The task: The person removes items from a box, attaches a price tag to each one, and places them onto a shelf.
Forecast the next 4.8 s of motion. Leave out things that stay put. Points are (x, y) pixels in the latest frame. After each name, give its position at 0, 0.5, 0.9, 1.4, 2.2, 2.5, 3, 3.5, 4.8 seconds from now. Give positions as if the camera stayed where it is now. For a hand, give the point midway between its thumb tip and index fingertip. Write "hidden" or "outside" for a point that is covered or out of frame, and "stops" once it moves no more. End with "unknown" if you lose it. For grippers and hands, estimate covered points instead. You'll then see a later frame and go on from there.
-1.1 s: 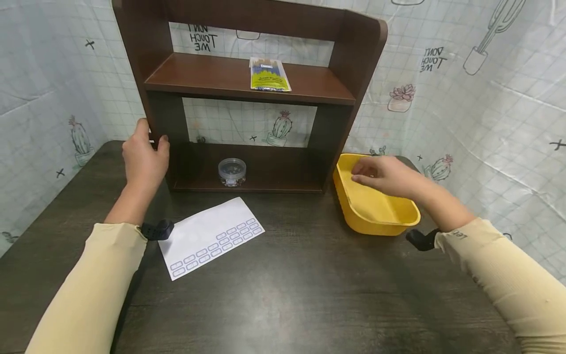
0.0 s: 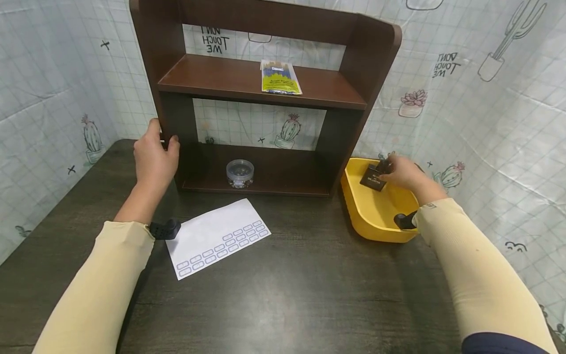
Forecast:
black square perfume bottle: (375, 176) (376, 171) (377, 163) (340, 187) (290, 225) stops
white sheet of blue-bordered labels: (218, 238) (218, 238) (218, 238) (218, 238) (218, 238) (218, 238) (218, 238) (217, 240) (259, 238)
small blue-bordered price sticker: (227, 237) (227, 237) (227, 237) (227, 237) (227, 237) (227, 237) (227, 237) (228, 238) (285, 230)
left hand: (182, 132) (182, 133) (182, 134) (182, 133) (182, 133) (181, 137) (211, 206) (227, 227) (274, 239)
right hand: (391, 172) (393, 167) (395, 159) (357, 184) (307, 223) (306, 223) (309, 219) (314, 212) (304, 205)

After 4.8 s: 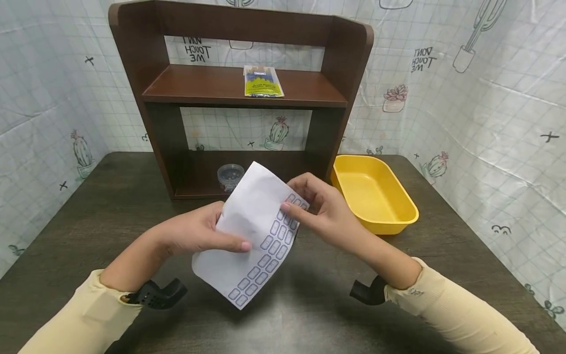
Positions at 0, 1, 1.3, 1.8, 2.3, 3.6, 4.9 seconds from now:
white sheet of blue-bordered labels: (249, 236) (241, 245) (240, 242) (241, 237) (241, 245) (225, 277) (228, 287)
small blue-bordered price sticker: (275, 227) (267, 242) (266, 243) (266, 240) (264, 242) (292, 236) (284, 236)
left hand: (265, 237) (267, 238) (266, 237) (268, 230) (265, 224) (244, 242) (284, 225)
right hand: (292, 203) (280, 238) (278, 240) (279, 235) (283, 245) (308, 237) (301, 240)

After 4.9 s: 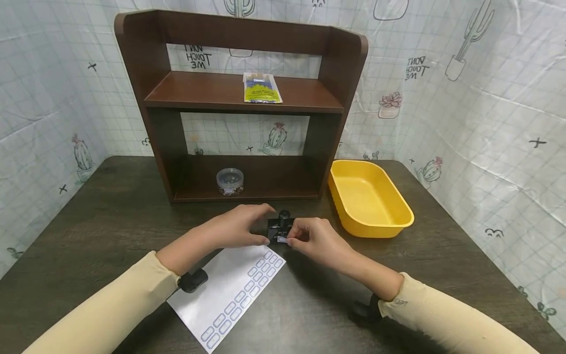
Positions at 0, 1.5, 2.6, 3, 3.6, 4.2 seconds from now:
left hand: (282, 228) (287, 234) (258, 188) (165, 136) (170, 139) unknown
right hand: (299, 243) (300, 230) stops

